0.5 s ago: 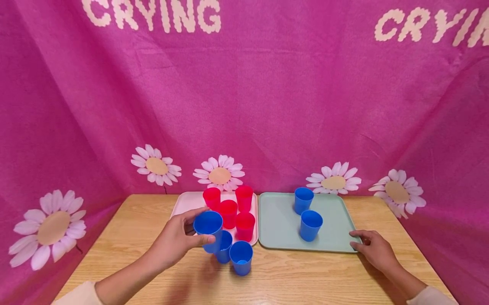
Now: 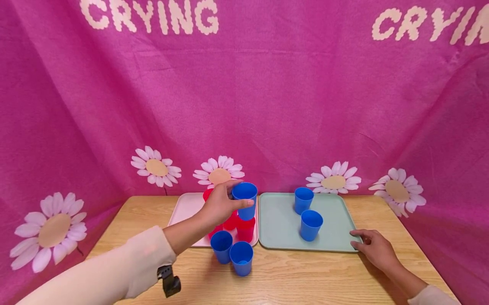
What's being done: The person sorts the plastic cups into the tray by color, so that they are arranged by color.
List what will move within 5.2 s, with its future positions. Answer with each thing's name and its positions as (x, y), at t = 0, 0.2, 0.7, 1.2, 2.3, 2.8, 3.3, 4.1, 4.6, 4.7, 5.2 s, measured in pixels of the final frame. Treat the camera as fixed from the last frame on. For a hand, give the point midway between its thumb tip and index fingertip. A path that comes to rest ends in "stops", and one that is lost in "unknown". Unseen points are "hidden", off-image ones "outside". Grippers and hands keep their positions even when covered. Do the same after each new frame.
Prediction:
blue plastic cup: (245, 200) (257, 197) (274, 193) (274, 192) (273, 196) stops
left hand: (252, 189) (265, 185) (279, 182) (279, 185) (278, 178) (273, 176) (255, 197) (222, 237) stops

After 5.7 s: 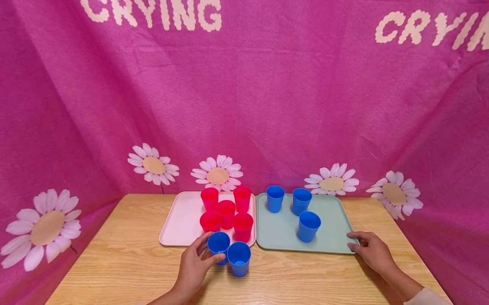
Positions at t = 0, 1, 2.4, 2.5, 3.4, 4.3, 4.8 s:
blue plastic cup: (219, 247) (214, 232) (278, 208) (278, 208) (281, 213) stops
left hand: (223, 237) (217, 221) (279, 198) (280, 199) (281, 203) (273, 193) (248, 205)

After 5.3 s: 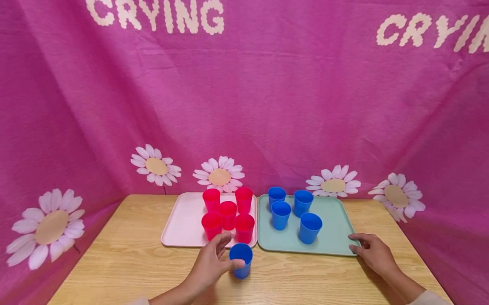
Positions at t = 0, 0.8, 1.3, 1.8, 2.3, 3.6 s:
blue plastic cup: (241, 260) (240, 260) (255, 255) (278, 243) (280, 231) (280, 233)
left hand: (243, 241) (246, 248) (261, 243) (281, 231) (282, 221) (276, 213)

